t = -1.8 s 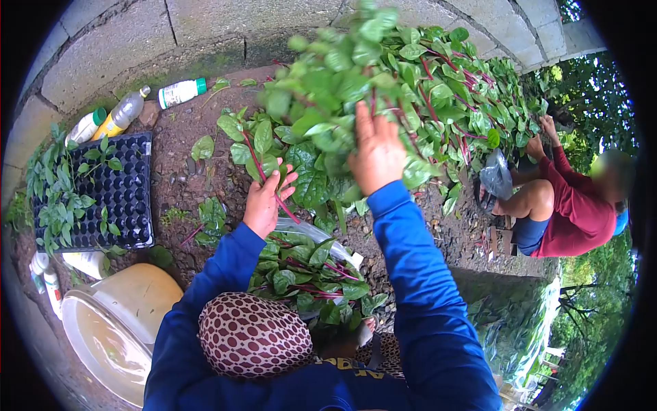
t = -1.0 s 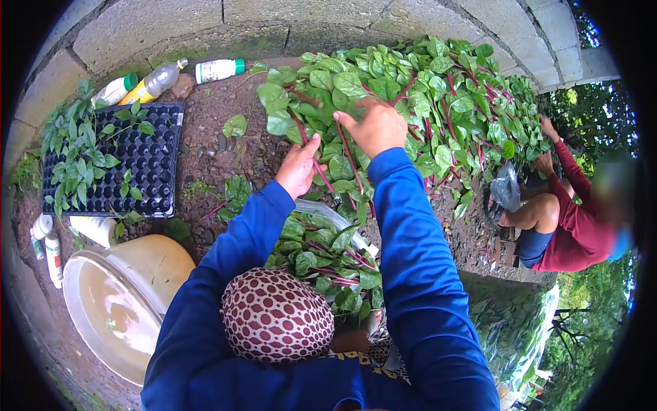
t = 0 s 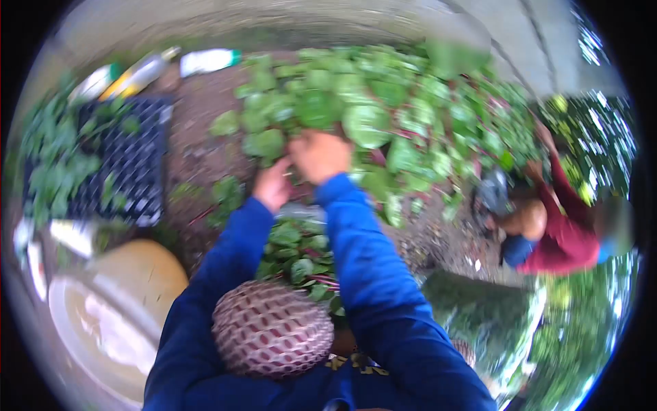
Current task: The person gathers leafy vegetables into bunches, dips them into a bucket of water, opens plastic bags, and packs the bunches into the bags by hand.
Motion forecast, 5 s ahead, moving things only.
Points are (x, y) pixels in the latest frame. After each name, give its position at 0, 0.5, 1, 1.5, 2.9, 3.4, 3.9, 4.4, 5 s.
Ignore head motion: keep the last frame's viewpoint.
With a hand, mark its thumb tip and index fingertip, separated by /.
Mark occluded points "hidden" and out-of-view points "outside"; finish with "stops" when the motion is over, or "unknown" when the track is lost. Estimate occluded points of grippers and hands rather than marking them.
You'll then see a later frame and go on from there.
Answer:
bunch of red-stemmed leafy greens: (275, 134) (281, 139) (242, 160) (260, 161) (208, 163) (228, 167) (227, 171) (226, 179) (229, 177)
left hand: (286, 158)/(291, 156) (275, 163)/(284, 161) (271, 176)/(274, 173) (283, 175)/(284, 180) (250, 179)/(251, 174) (250, 187)/(253, 179) (255, 217)/(254, 205) (261, 221)/(261, 209) (258, 225)/(260, 216)
right hand: (295, 144)/(302, 148) (295, 173)/(297, 170) (423, 175)/(421, 173) (402, 125)/(405, 126) (343, 140)/(343, 126) (300, 156)/(305, 142) (264, 170)/(254, 161) (255, 205)/(249, 199) (253, 189)/(242, 179)

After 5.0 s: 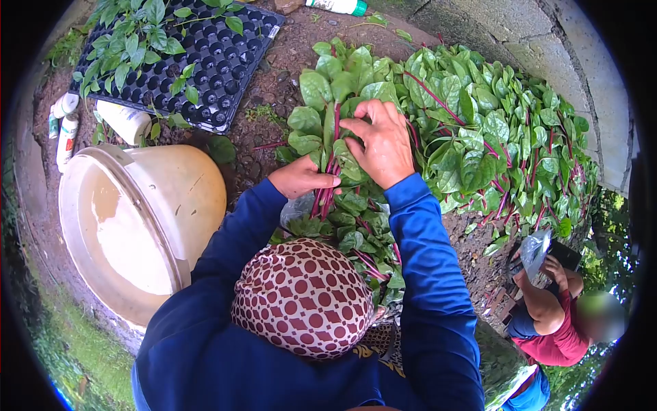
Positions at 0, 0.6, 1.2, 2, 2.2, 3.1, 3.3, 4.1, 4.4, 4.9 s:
bunch of red-stemmed leafy greens: (331, 118) (348, 97) (285, 101) (289, 123) (284, 122) (313, 124) (316, 123) (330, 127) (337, 128) (343, 124)
left hand: (339, 180)/(343, 173) (351, 171)/(358, 160) (313, 133)/(312, 130) (324, 161)/(320, 152) (321, 161)/(316, 153) (336, 155)/(335, 150) (336, 147)/(334, 145) (346, 166)/(344, 160) (347, 179)/(349, 169) (339, 124)/(369, 139)
right hand: (353, 142)/(347, 126) (376, 145)/(379, 144) (380, 169)/(386, 167) (373, 157)/(397, 141) (388, 150)/(412, 138) (386, 184)/(410, 174) (383, 179)/(396, 157) (400, 163)/(411, 154) (382, 152)/(392, 154) (339, 178)/(387, 138)

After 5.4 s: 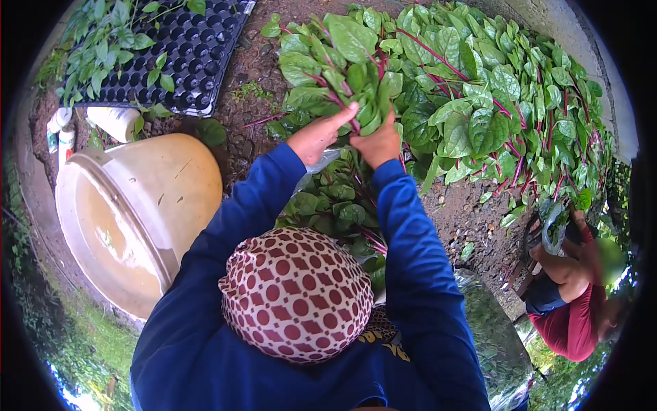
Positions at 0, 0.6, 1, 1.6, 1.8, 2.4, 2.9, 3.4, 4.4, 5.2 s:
bunch of red-stemmed leafy greens: (339, 77) (468, 98) (519, 130) hidden hidden (99, 300) (98, 285) (92, 286) (352, 184) (358, 199)
clear plastic bag: (334, 190) (343, 222) (333, 239) (339, 204) (316, 214) (309, 208) (309, 208) (309, 208) (348, 233) (355, 217)
left hand: (354, 105)/(359, 111) (302, 207)/(280, 165) (389, 243)/(391, 226) (354, 211)/(359, 195) (307, 239)/(315, 209) (233, 273)/(238, 258) (232, 270)/(238, 257) (243, 250)/(248, 234) (291, 155)/(302, 150) (344, 240)/(368, 215)
right hand: (354, 136)/(386, 108) (456, 159)/(454, 154) (475, 201)/(474, 184) (577, 292)/(581, 260) (514, 372)/(564, 305) (105, 283)/(94, 273) (125, 271)/(99, 262) (155, 311)/(114, 254) (396, 234)/(396, 203) (387, 221)/(383, 202)

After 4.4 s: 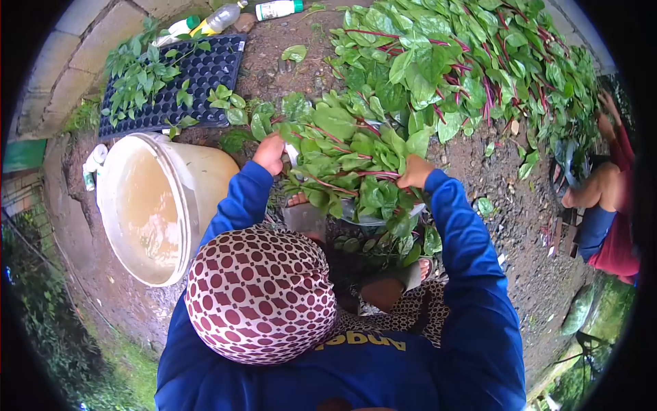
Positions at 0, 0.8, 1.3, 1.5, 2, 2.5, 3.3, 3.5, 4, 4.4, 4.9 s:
bunch of red-stemmed leafy greens: (349, 154) (349, 160) (361, 176) (357, 177) (366, 177) (370, 170) (351, 176) (358, 180) (356, 189) (376, 185) (376, 185)
clear plastic bag: (349, 185) (355, 175) (355, 175) (353, 177) (364, 178) (371, 177) (375, 177) (366, 169) (365, 177) (380, 187) (380, 187)
small leafy sprig: (230, 105) (230, 105) (230, 105) (230, 105) (230, 105) (230, 105) (230, 105) (230, 105) (240, 114) (308, 102) hidden
left hand: (288, 132)/(296, 128) (329, 161)/(334, 123) (364, 203)/(395, 176) (362, 201)/(393, 173) (362, 189)/(389, 160) (404, 190)/(415, 150) (295, 154)/(294, 152) (292, 138)/(293, 135) (262, 131)/(253, 136) (345, 162)/(345, 134) (335, 116)/(338, 111)
right hand: (399, 185)/(392, 161) (388, 176)/(380, 162) (432, 170)/(428, 164) (413, 182)/(409, 179) (428, 176)/(424, 171) (444, 148)/(438, 146) (359, 162)/(357, 144) (375, 173)/(368, 160) (376, 161)/(371, 141) (357, 154)/(348, 108) (415, 95)/(408, 63)

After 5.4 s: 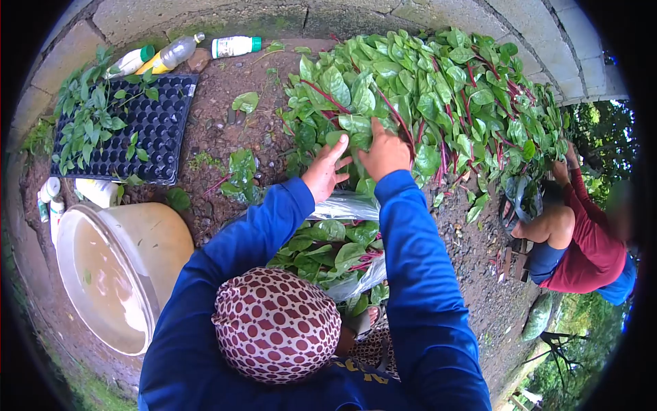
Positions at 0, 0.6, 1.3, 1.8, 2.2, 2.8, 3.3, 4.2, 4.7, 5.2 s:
bunch of red-stemmed leafy greens: (328, 128) (309, 140) (319, 146) (331, 145) (334, 133) (301, 132) stops
left hand: (343, 139)/(346, 142) (342, 169)/(333, 159) (328, 182)/(333, 168) (328, 165)/(349, 168) (334, 167)/(349, 171) (309, 165)/(323, 173) (305, 156)/(312, 153) (308, 162)/(314, 162) stops
right hand: (360, 152)/(376, 120) (329, 148)/(321, 140) (367, 178)/(372, 171) (355, 179)/(367, 170) (323, 183)/(326, 176) (338, 171)/(343, 168) (372, 140)/(380, 134) (380, 138)/(384, 140) (438, 109)/(466, 97) (445, 142)/(473, 113)

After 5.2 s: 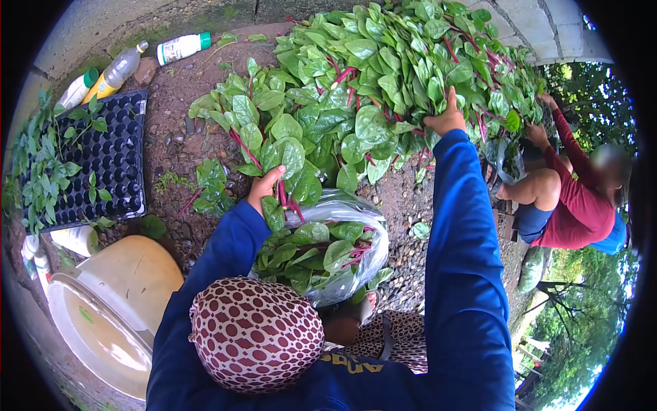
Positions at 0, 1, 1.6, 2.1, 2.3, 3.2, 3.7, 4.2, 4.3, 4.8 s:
bunch of red-stemmed leafy greens: (265, 128) (261, 127) (257, 132) (267, 122) (261, 124) (285, 96) (408, 194) hidden hidden (110, 362)
left hand: (282, 169)/(287, 163) (275, 163)/(283, 161) (274, 164)/(285, 160) (295, 165)/(291, 151) (283, 176)/(288, 165) (226, 146)/(279, 139) outside/(252, 371) outside/(79, 392) (105, 397)/(85, 383) (190, 370)/(194, 349)
right hand: (425, 120)/(453, 86) (317, 165)/(318, 123) (297, 168)/(320, 119) (295, 144)/(311, 127) (283, 164)/(307, 135) (279, 153)/(276, 141) (375, 268)/(345, 231) outside/(89, 392) unknown

